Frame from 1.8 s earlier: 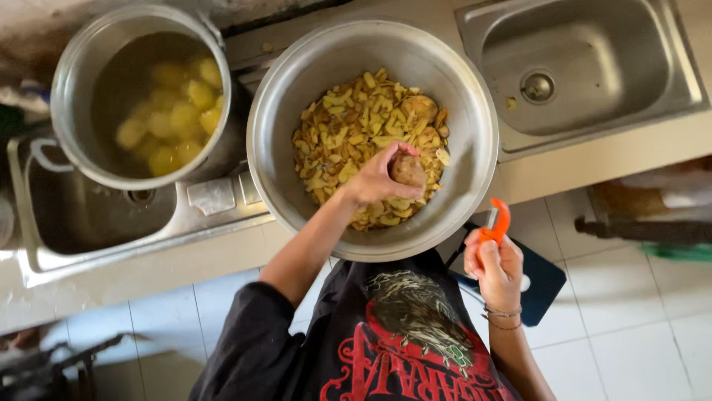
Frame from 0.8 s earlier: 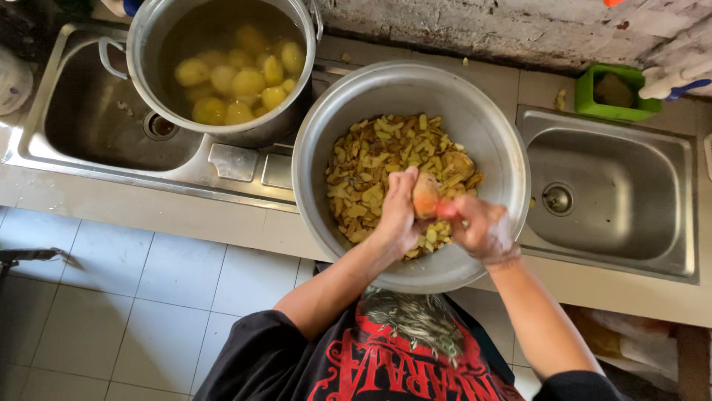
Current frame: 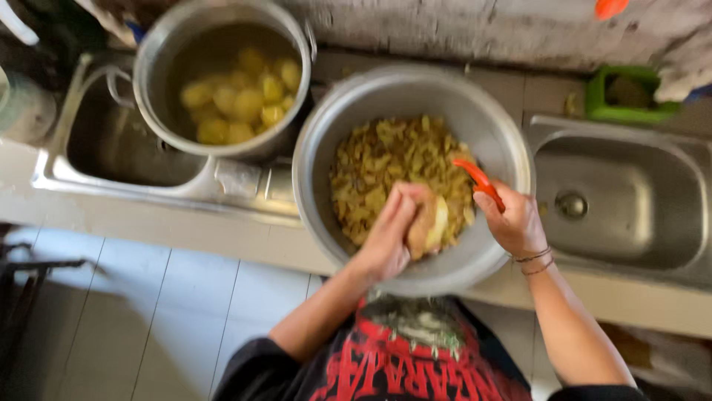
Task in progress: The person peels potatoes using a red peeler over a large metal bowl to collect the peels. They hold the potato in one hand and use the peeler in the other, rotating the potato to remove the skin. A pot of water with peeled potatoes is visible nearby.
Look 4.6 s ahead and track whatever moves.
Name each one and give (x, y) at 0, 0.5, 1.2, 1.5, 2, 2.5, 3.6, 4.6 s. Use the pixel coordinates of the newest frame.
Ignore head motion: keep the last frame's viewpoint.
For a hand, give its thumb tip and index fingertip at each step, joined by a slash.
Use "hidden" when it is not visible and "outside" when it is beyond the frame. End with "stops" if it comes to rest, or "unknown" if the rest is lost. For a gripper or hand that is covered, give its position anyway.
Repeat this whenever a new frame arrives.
red vegetable peeler: (481, 183) (478, 174) (506, 185) (453, 230) (451, 200) (453, 207) (452, 240) (476, 174)
smaller brown-skinned potato: (427, 224) (426, 233) (426, 213) (418, 200) (422, 208) (426, 228) (422, 211) (420, 236)
left hand: (408, 196)/(420, 194) (414, 210)/(417, 204) (427, 243)/(423, 198) (407, 184)/(421, 175) (409, 190)/(416, 189) (408, 206)/(411, 199) (409, 192)/(417, 182) (437, 266)/(417, 206)
right hand: (475, 187)/(485, 192) (475, 189)/(479, 185) (503, 205)/(482, 197) (457, 237)/(444, 212) (453, 203)/(456, 201) (455, 208)/(463, 210) (451, 245)/(462, 243) (474, 187)/(483, 193)

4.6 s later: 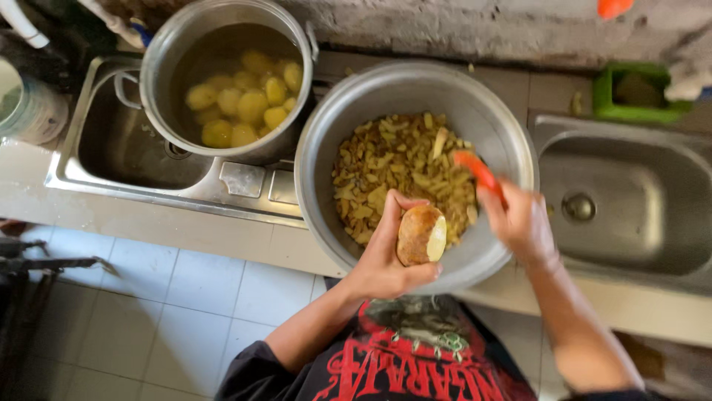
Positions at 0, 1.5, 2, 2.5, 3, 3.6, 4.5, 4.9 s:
red vegetable peeler: (479, 173) (484, 196) (465, 208) (468, 203) (446, 246) (450, 244) (503, 184) (456, 216)
smaller brown-skinned potato: (422, 235) (424, 212) (423, 217) (422, 206) (419, 219) (423, 225) (426, 247) (425, 233)
left hand: (439, 265)/(420, 205) (430, 226)/(419, 188) (418, 210)/(418, 199) (417, 200)/(421, 172) (437, 256)/(430, 191) (446, 261)/(427, 197) (448, 285)/(445, 213) (440, 264)/(435, 211)
right hand: (477, 186)/(486, 192) (481, 209)/(490, 210) (470, 217)/(480, 219) (462, 222)/(449, 196) (455, 249)/(463, 240) (458, 246)/(468, 239) (495, 194)/(504, 194) (467, 220)/(478, 218)

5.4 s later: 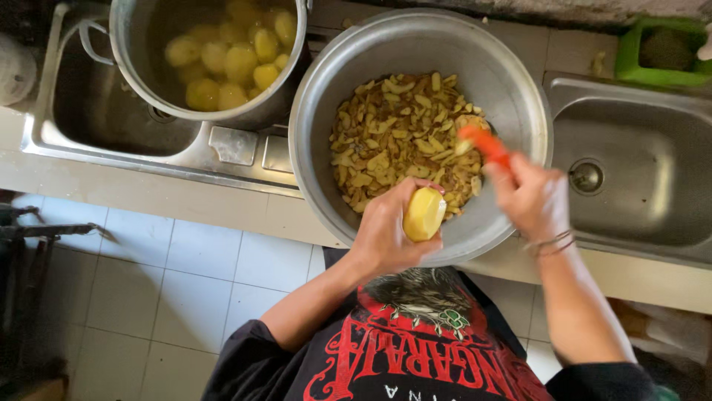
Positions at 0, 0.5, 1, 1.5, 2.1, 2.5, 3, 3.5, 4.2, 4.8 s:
red vegetable peeler: (486, 146) (493, 175) (467, 200) (431, 233) (459, 226) (476, 171) (431, 213) (484, 177) (492, 179) (473, 213)
smaller brown-skinned potato: (424, 214) (419, 216) (411, 199) (423, 200) (424, 210) (411, 186) (409, 180) (408, 178) (432, 211) (429, 208)
left hand: (439, 232)/(435, 188) (441, 235)/(427, 199) (408, 163)/(424, 161) (406, 165)/(432, 176) (449, 243)/(423, 185) (408, 174)/(407, 160) (398, 169)/(388, 160) (387, 167)/(394, 156) (445, 248)/(432, 180) (453, 250)/(443, 179)
right hand: (483, 176)/(492, 186) (486, 185)/(490, 187) (462, 215)/(464, 210) (441, 239)/(457, 226) (466, 229)/(474, 224) (472, 189)/(477, 185) (438, 218)/(447, 210) (485, 198)/(487, 196) (488, 199)/(492, 197) (484, 224)/(489, 217)

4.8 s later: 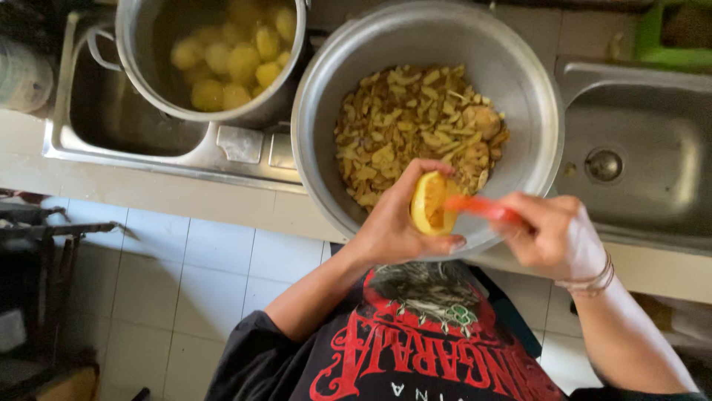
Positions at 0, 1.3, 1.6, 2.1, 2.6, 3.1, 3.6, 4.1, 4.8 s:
red vegetable peeler: (482, 208) (471, 217) (480, 168) (518, 156) (459, 211) (533, 194) (591, 222) (607, 235) (603, 239)
smaller brown-skinned potato: (434, 204) (431, 215) (435, 224) (435, 237) (433, 214) (244, 72) hidden hidden hidden
left hand: (458, 246)/(448, 174) (455, 244)/(443, 182) (455, 247)/(449, 208) (457, 264)/(453, 240) (447, 231)/(439, 204) (253, 68)/(239, 61) (485, 180)/(503, 159) (402, 129)/(393, 94) (485, 148)/(485, 121)
right hand: (492, 219)/(498, 211) (482, 224)/(489, 219) (486, 187)/(499, 191) (508, 173)/(522, 177) (473, 209)/(489, 206) (524, 203)/(527, 205) (577, 225)/(565, 233) (588, 236)/(576, 243) (579, 240)/(566, 245)

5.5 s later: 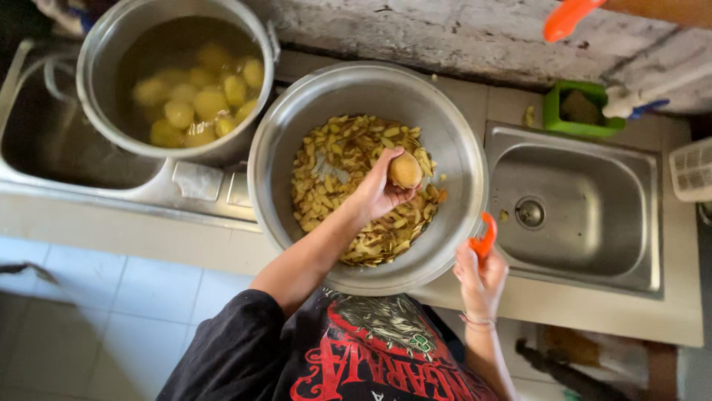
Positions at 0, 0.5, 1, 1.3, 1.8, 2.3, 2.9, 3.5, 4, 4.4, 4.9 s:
red vegetable peeler: (484, 239) (459, 184) (463, 200) (458, 200) (405, 229) (442, 202) (444, 213) (435, 249) (461, 234) (410, 247) (452, 215)
larger golden-skinned potato: (405, 170) (406, 201) (408, 194) (402, 192) (394, 193) (385, 214) (387, 228) (386, 239) (380, 234) (392, 219) (389, 228)
left hand: (400, 148)/(414, 161) (379, 181)/(394, 178) (403, 222)/(395, 170) (402, 198)/(389, 170) (368, 178)/(380, 178) (356, 194)/(363, 196) (358, 209)/(373, 201) (390, 255)/(385, 211) (369, 246)/(378, 196) (370, 203)/(378, 200) (362, 204)/(375, 192)
right hand: (464, 246)/(462, 251) (432, 196)/(435, 200) (435, 202)/(438, 207) (427, 206)/(427, 212) (410, 231)/(423, 224) (441, 211)/(439, 210) (444, 225)/(438, 218) (437, 255)/(439, 250) (457, 239)/(449, 219) (418, 254)/(429, 243) (451, 225)/(448, 212)

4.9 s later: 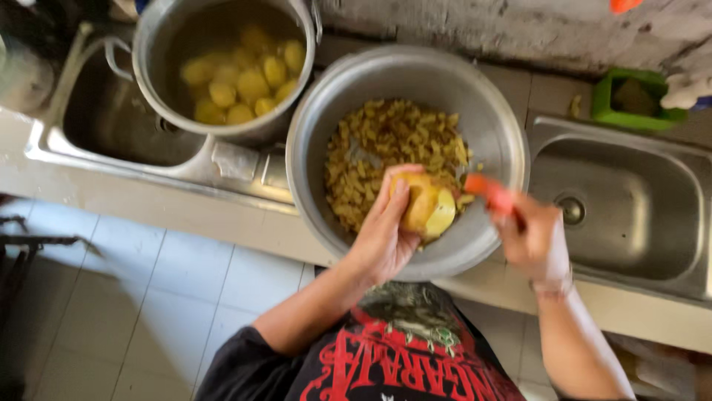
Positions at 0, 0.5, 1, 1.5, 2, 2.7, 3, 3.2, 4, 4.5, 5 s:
red vegetable peeler: (492, 194) (446, 235) (457, 236) (456, 253) (472, 188) (443, 205) (481, 170) (432, 240) (487, 175) (483, 177) (445, 198)
larger golden-skinned potato: (425, 205) (425, 206) (427, 212) (422, 232) (391, 204) (373, 189) (381, 209) (390, 195) (387, 202) (392, 198) (384, 170)
left hand: (402, 177)/(414, 166) (409, 182)/(411, 179) (443, 255)/(431, 190) (441, 268)/(443, 214) (391, 200)/(392, 180) (386, 227)/(375, 167) (389, 247)/(384, 179) (392, 230)/(402, 175) (394, 224)/(399, 185) (391, 222)/(393, 175) (398, 194)/(402, 147)
right hand: (491, 205)/(487, 191) (461, 227)/(467, 220) (468, 243)/(479, 235) (481, 244)/(480, 241) (471, 199)/(458, 200) (438, 217)/(442, 214) (471, 191)/(483, 204) (434, 241)/(450, 245) (475, 189)/(487, 203) (470, 183)/(470, 186) (427, 206)/(428, 207)

